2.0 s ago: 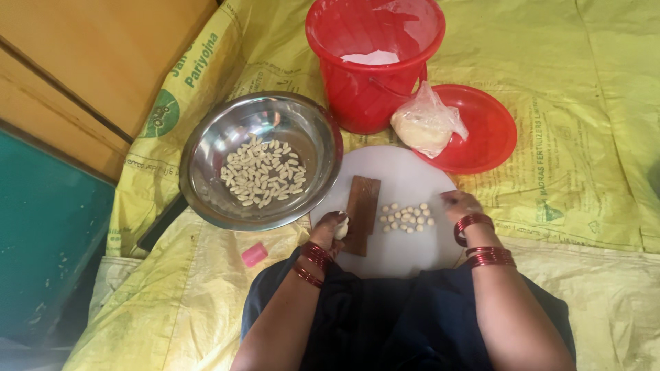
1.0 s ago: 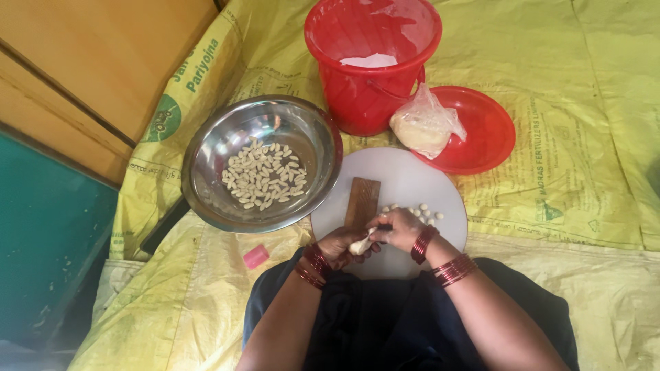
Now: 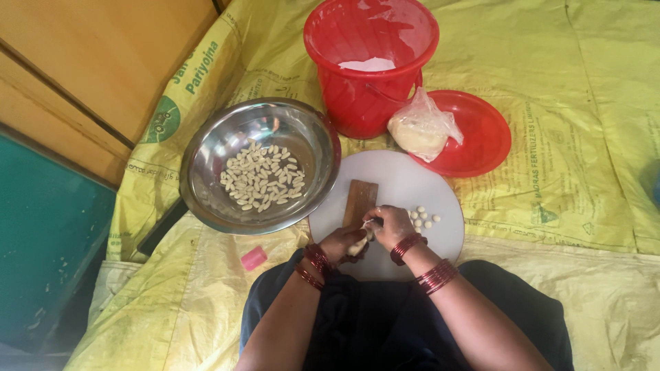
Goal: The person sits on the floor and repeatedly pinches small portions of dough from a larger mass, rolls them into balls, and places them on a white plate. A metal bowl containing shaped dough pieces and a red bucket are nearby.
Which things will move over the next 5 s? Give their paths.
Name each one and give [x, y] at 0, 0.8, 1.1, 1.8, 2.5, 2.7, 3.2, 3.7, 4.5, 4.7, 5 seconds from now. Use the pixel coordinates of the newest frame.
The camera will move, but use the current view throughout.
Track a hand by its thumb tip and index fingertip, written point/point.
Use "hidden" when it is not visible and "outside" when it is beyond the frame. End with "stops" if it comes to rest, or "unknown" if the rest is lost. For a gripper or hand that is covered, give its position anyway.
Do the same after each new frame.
large dough lump: [358, 245] [330, 215] [340, 217] [327, 216] [339, 221] [329, 216] [339, 235] [346, 244] [342, 241] [336, 238] [341, 242]
small dough ball: [366, 223] [335, 230] [323, 233] hidden hidden [324, 246] [361, 222] [363, 227] [434, 196] [441, 201] [436, 212]
left hand: [364, 231]/[370, 239] [285, 207]/[324, 191] [295, 210]/[326, 198] [281, 211]/[318, 196] [291, 216]/[312, 203] [285, 212]/[320, 198] [342, 211]/[350, 219] [357, 227]/[363, 226] [347, 225]/[350, 225] [340, 220]/[340, 220] [347, 226]/[353, 224]
right hand: [366, 224]/[367, 219] [332, 257]/[319, 244] [343, 253]/[322, 221] [358, 274]/[322, 242] [351, 261]/[322, 231] [338, 259]/[321, 239] [356, 230]/[353, 214] [359, 237]/[351, 213] [434, 194]/[438, 190] [439, 202]/[443, 207] [437, 195]/[436, 200]

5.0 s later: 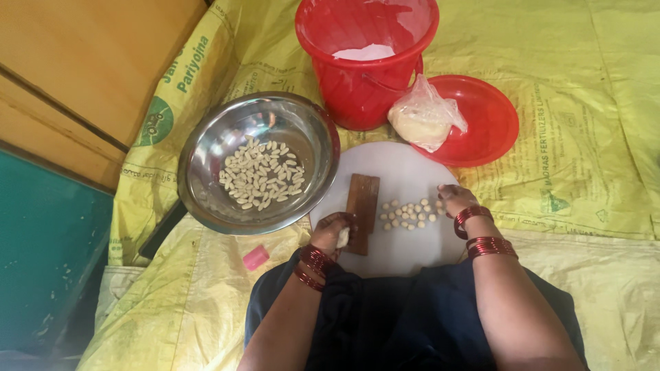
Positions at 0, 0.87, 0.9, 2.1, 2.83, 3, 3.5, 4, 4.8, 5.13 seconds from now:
large dough lump: [342, 237] [349, 241] [350, 241] [354, 240] [348, 221] [346, 216] [343, 220] [349, 219] [344, 229] [347, 237]
small dough ball: hidden hidden hidden [362, 222] [351, 226] [331, 235] hidden hidden [344, 219] [363, 214]
left hand: [348, 220]/[354, 218] [357, 220]/[361, 226] [357, 219]/[361, 225] [347, 210]/[359, 226] [320, 199]/[355, 198] [300, 204]/[340, 195] [295, 207]/[338, 195] [297, 206]/[327, 193] [329, 203]/[350, 200] [355, 215]/[360, 214]
right hand: [441, 185]/[440, 190] [448, 191]/[444, 183] [446, 190]/[442, 183] [362, 226]/[359, 216] [351, 225]/[350, 216] [340, 240]/[333, 224] [349, 254]/[325, 219] [350, 267]/[321, 231] [347, 223]/[342, 213] [364, 216]/[356, 198]

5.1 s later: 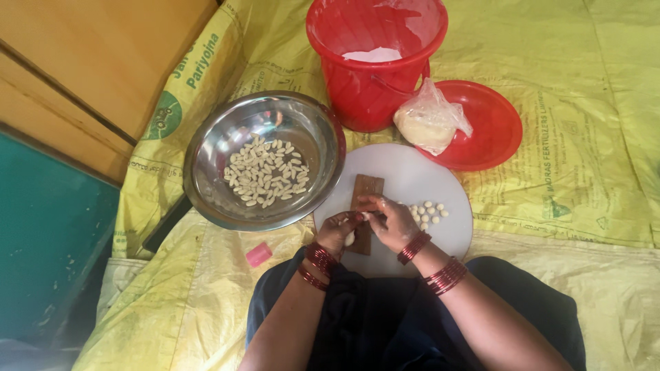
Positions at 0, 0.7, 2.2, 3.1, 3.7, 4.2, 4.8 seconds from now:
large dough lump: [350, 238] [352, 243] [351, 243] [352, 245] [338, 245] [353, 214] [335, 233]
small dough ball: [366, 215] [369, 225] [413, 194] [434, 199] [430, 200] stops
left hand: [357, 216]/[362, 215] [363, 225]/[365, 231] [359, 228]/[363, 224] [363, 226]/[367, 222] [312, 201]/[325, 229] [345, 209]/[342, 200] [325, 199]/[337, 222]
right hand: [368, 217]/[360, 198] [376, 224]/[370, 219] [415, 191]/[408, 185] [434, 200]/[434, 198] [430, 200]/[428, 199] stops

